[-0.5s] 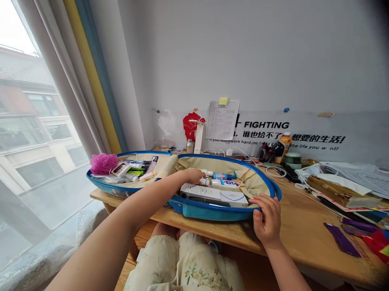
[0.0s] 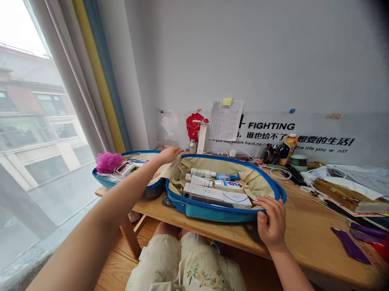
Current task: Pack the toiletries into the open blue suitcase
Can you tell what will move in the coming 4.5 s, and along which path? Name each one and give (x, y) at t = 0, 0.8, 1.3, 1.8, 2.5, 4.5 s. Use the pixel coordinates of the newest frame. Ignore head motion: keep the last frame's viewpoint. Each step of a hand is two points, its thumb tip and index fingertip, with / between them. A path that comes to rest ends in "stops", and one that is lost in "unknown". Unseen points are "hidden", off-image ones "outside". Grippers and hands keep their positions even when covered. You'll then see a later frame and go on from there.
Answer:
small white and orange box: hidden (151, 165) (203, 161) (201, 163) (198, 167) (198, 167)
left hand: (181, 151)/(182, 154) (154, 169)/(154, 167) (199, 163)/(200, 159) unknown

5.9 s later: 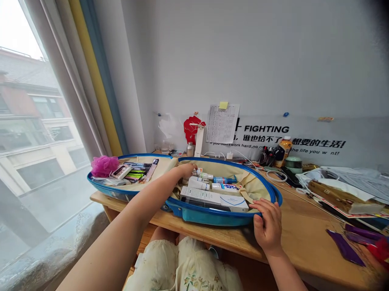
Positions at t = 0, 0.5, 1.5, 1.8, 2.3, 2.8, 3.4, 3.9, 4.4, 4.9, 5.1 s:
small white bottle: (198, 171) (192, 178) stops
small clear vial: hidden hidden (142, 175) (144, 177) (144, 178) (156, 161) (210, 179) stops
left hand: (196, 176)/(197, 171) (197, 170)/(197, 168) (140, 186)/(146, 178) (145, 185)/(144, 182) (148, 186)/(143, 184) (161, 163)/(156, 166) (209, 183)/(208, 179) (208, 183)/(207, 179) (210, 182)/(209, 177) stops

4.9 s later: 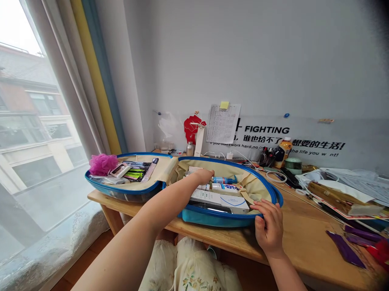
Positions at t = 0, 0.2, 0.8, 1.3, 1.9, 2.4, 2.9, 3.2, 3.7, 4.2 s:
box of cotton swabs: (120, 170) (120, 170) (120, 170) (120, 170) (120, 170) (120, 170) (123, 168) (122, 169) (226, 185) (235, 194)
left hand: (211, 183)/(210, 178) (211, 183)/(210, 178) (212, 181)/(210, 177) (213, 180)/(211, 175) (214, 182)/(212, 178) (188, 161)/(192, 160) (129, 171)/(125, 163) (130, 172)/(123, 163) (223, 196)/(224, 174) (238, 199)/(237, 184)

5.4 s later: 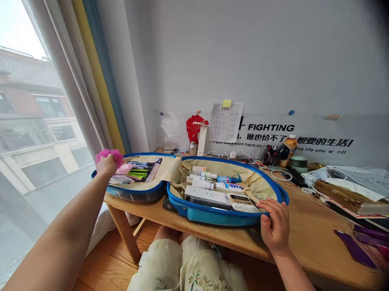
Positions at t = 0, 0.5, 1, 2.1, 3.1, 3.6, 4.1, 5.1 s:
pink bath pouf: hidden (237, 165) (248, 183) (241, 182) stops
pink round hand mirror: (123, 169) (123, 169) (123, 169) hidden (217, 178) stops
green packaged toothbrush: (137, 175) (137, 175) (137, 175) (137, 175) (137, 175) (138, 177) (139, 178) (203, 191)

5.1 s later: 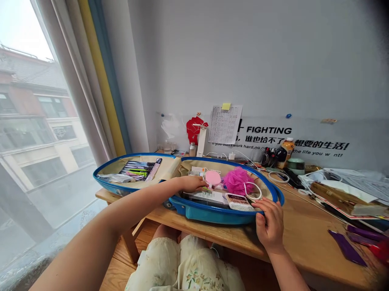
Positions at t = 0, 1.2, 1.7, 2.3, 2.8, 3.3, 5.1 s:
green packaged toothbrush: (138, 173) (138, 174) (156, 152) (205, 186) (204, 185) (197, 186) (208, 185)
left hand: (203, 190)/(208, 188) (138, 177)/(139, 172) (157, 156)/(157, 153) (200, 191)/(203, 184) (198, 186)/(203, 179) (146, 168)/(144, 164) (202, 188)/(202, 183)

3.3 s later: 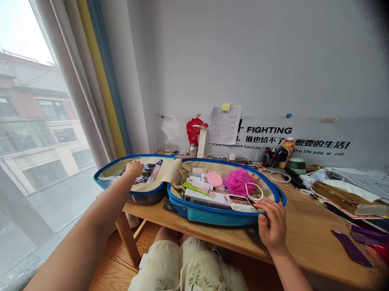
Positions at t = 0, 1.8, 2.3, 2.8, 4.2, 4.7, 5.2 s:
green packaged toothbrush: (198, 188) (209, 186) (209, 187) (210, 189) (210, 191) stops
left hand: (147, 170)/(145, 166) (203, 189)/(203, 185) (203, 190)/(204, 185) (202, 186)/(205, 185) (203, 195)/(205, 190) stops

